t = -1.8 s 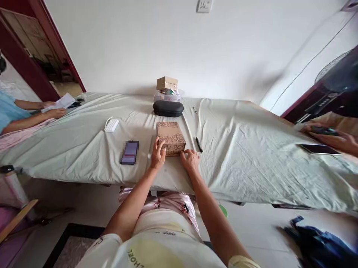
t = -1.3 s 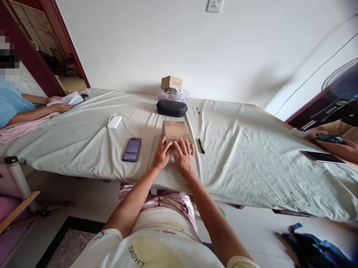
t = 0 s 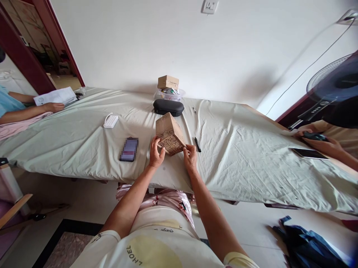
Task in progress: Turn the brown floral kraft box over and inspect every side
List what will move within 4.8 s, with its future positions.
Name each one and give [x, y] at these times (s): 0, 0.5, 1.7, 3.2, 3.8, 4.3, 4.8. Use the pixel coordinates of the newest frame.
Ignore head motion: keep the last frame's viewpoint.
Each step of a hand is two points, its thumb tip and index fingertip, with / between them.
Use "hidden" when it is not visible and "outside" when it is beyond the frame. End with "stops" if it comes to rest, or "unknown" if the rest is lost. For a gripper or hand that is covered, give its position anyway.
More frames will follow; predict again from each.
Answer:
left hand: [163, 147]/[159, 138] [170, 148]/[171, 138] [166, 150]/[165, 137] [161, 144]/[152, 135] [167, 149]/[164, 140] [165, 147]/[164, 140] [160, 145]/[157, 136]
right hand: [184, 147]/[185, 147] [182, 153]/[181, 152] [182, 141]/[184, 134] [169, 156]/[173, 157] [169, 151]/[167, 142] [184, 144]/[186, 135] [184, 147]/[189, 135]

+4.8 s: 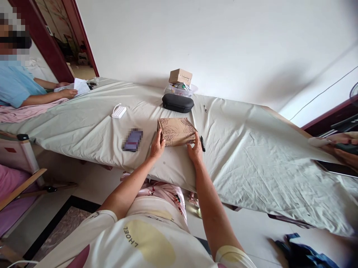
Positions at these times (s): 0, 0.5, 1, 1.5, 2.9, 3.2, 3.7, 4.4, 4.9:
left hand: [164, 139]/[162, 130] [165, 142]/[161, 134] [163, 140]/[162, 133] [167, 142]/[161, 131] [158, 142]/[159, 141] [157, 142]/[157, 142] [163, 140]/[157, 133] [165, 145]/[168, 136] [163, 147]/[168, 136]
right hand: [188, 144]/[195, 133] [188, 145]/[195, 132] [200, 142]/[210, 132] [195, 143]/[196, 136] [194, 141]/[198, 137] [186, 144]/[189, 143] [194, 142]/[199, 137] [183, 143]/[182, 136] [193, 142]/[195, 137]

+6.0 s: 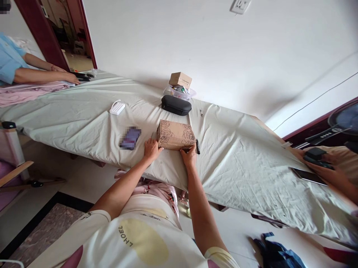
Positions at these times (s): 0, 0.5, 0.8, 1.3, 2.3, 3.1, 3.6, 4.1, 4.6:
black pen: [198, 147] [198, 147] [198, 147] [198, 147] [198, 147] [198, 147] [199, 146] [202, 146] [166, 148]
left hand: [162, 148]/[157, 144] [161, 147]/[159, 143] [159, 147]/[158, 144] [157, 146]/[159, 145] [162, 134]/[166, 127] [160, 138]/[160, 127] [163, 144]/[162, 137] stops
right hand: [181, 149]/[193, 140] [181, 148]/[191, 142] [183, 146]/[189, 144] [183, 146]/[188, 148] [181, 149]/[186, 146] [185, 146]/[189, 143] [192, 150]/[195, 148] [205, 153]/[206, 151] [170, 151]/[168, 150]

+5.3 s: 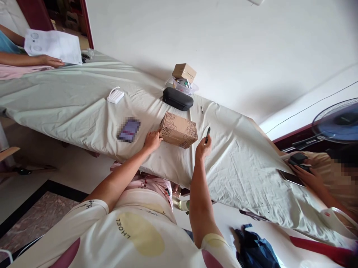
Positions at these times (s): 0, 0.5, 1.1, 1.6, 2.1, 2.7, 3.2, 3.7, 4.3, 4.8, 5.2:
smartphone with lit screen: [129, 130] [129, 130] [130, 127] [131, 127] [157, 126] [165, 134] [128, 123] [133, 119] [145, 116] [141, 116] [127, 124]
black pen: [208, 136] [199, 146] [198, 142] [195, 144] [195, 144] [195, 144] hidden hidden hidden hidden hidden
left hand: [161, 138]/[161, 132] [153, 138]/[157, 127] [133, 131]/[122, 127] [133, 136]/[122, 129] [161, 139]/[149, 130] [169, 149]/[155, 138] [131, 133]/[122, 126] [135, 133]/[121, 120] [150, 130]/[131, 115] [143, 130]/[128, 115] [129, 133]/[119, 125]
right hand: [204, 138]/[206, 134] [189, 144]/[190, 141] [194, 144]/[196, 140] [199, 145]/[203, 141] [175, 152]/[180, 145] [163, 154]/[163, 153] [196, 134]/[201, 128] [188, 140]/[191, 134] stops

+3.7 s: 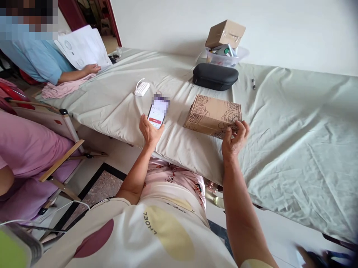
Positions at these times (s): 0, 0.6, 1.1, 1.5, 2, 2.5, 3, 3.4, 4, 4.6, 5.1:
smartphone with lit screen: [158, 112] [168, 106] [165, 106] [153, 117] [151, 120] stops
black pen: hidden hidden hidden hidden [241, 135] [245, 130] [251, 134] stops
left hand: [161, 125]/[147, 114] [175, 122]/[153, 107] [168, 122]/[152, 108] [156, 126]/[146, 119] [190, 115]/[183, 101] [192, 122]/[195, 114] [192, 124]/[191, 118] [189, 119]/[186, 116] [192, 122]/[186, 116] [185, 126]/[184, 117] [198, 127]/[191, 118]
right hand: [227, 129]/[234, 121] [226, 130]/[234, 122] [226, 131]/[234, 121] [226, 131]/[234, 121] [237, 133]/[238, 128] [240, 136]/[245, 133] [226, 132]/[235, 124] [230, 131]/[232, 126] [229, 133]/[235, 131] [223, 133]/[243, 122] [219, 131]/[229, 129]

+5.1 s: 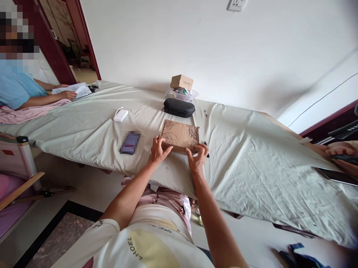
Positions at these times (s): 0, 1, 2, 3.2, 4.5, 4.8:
left hand: [171, 146]/[164, 139] [175, 150]/[174, 140] [163, 142]/[166, 135] [169, 147]/[171, 142] [163, 144]/[160, 135] [166, 143]/[162, 134]
right hand: [186, 149]/[193, 146] [173, 156]/[171, 148] [188, 151]/[189, 144] [198, 149]/[200, 142] [204, 151]/[206, 146] [201, 150]/[201, 146]

